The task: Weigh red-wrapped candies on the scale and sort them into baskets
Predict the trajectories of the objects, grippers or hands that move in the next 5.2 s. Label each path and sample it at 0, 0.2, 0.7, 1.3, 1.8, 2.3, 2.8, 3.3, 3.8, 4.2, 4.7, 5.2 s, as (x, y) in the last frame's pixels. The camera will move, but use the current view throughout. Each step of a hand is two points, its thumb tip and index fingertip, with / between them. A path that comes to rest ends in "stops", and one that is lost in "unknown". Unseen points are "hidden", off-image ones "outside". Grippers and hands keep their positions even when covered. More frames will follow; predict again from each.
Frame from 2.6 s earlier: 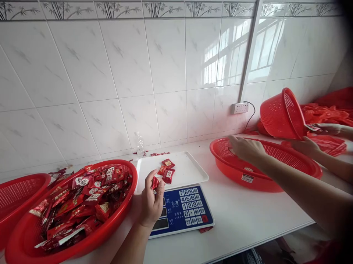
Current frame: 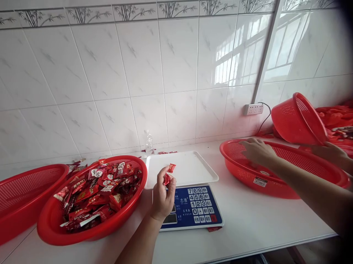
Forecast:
shiny red candy: (167, 179) (167, 179) (167, 180) (170, 181) (174, 182) (177, 172) stops
long dark red candy bar: hidden hidden hidden hidden hidden hidden hidden (159, 166) (171, 170) stops
left hand: (172, 180)/(169, 167) (172, 180)/(170, 167) (172, 180)/(170, 168) (177, 182)/(172, 169) (178, 184)/(165, 163) (181, 185)/(183, 174) (112, 190)/(116, 186) (152, 171)/(153, 169) (151, 169)/(150, 173) (121, 198)/(119, 196) (119, 202)/(121, 196) unknown
right hand: (239, 149)/(235, 145) (206, 157)/(201, 153) (174, 172)/(172, 175) (220, 150)/(218, 149) (175, 176)/(176, 178) (184, 172)/(181, 170) stops

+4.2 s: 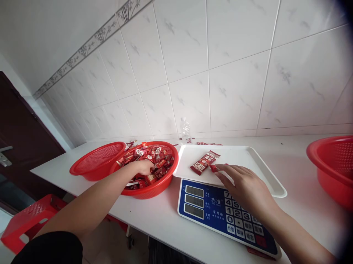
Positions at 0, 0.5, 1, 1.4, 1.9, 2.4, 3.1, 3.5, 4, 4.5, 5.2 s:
pink and white candy packet: hidden hidden hidden hidden hidden hidden hidden (155, 154) (186, 154) (200, 155) (204, 146)
right hand: (220, 171)/(216, 168) (219, 171)/(215, 168) (219, 172)/(215, 168) (219, 172)/(216, 169) (220, 172)/(215, 169) (219, 172)/(215, 169) (219, 173)/(215, 170) (219, 173)/(215, 170) (220, 171)/(215, 169) (222, 171)/(217, 167) (225, 172)/(223, 173)

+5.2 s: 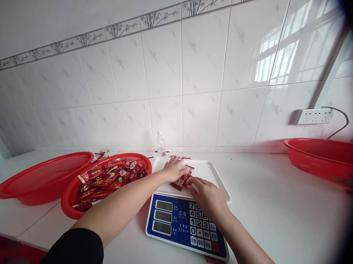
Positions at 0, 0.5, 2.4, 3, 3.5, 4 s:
pink and white candy packet: (175, 160) hidden (172, 177) stops
left hand: (190, 169)/(186, 162) (182, 171)/(184, 168) (127, 210)/(135, 201) (126, 213)/(133, 208) unknown

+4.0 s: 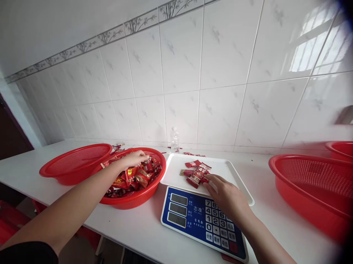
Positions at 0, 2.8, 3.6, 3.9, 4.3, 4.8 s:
pink packet with round white label: hidden hidden (167, 145) (184, 149) (193, 152) (196, 177)
small orange-red candy: hidden hidden (172, 151) (182, 153) (200, 156) (207, 172)
right hand: (207, 181)/(204, 177) (206, 182)/(203, 178) (208, 181)/(203, 178) (208, 181)/(204, 177) (213, 173)/(211, 162) (210, 176)/(203, 166)

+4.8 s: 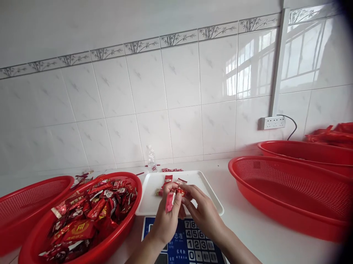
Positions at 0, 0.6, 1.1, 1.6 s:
pink packet with round white label: (170, 200) (150, 209) (141, 200) (141, 197)
small orange-red candy: (180, 191) (187, 189) (182, 189) (182, 189)
left hand: (178, 192)/(180, 187) (154, 195)/(156, 188) (145, 187)/(149, 183) (145, 185)/(149, 182)
right hand: (183, 195)/(177, 185) (194, 186)/(194, 187) (185, 188)/(182, 188) (175, 195)/(172, 198)

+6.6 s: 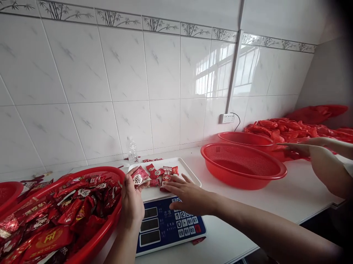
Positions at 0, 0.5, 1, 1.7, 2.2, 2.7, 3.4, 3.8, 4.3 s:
long dark red candy bar: (166, 180) (166, 180) (166, 180) (166, 180) (168, 181) (164, 165) hidden hidden hidden
small red and white candy: hidden (176, 179) (179, 173) (219, 153) hidden hidden hidden hidden hidden
small dark red candy: (154, 183) (154, 183) (154, 183) (154, 183) (154, 183) (154, 183) (154, 183) (154, 182) (187, 159)
right hand: (170, 208)/(161, 188) (177, 188)/(174, 185) (182, 175)/(178, 174) (223, 154)/(218, 152) (170, 182)/(171, 178) (176, 172)/(168, 168) (208, 158)/(205, 155) (155, 190)/(150, 184) (189, 159)/(186, 161)

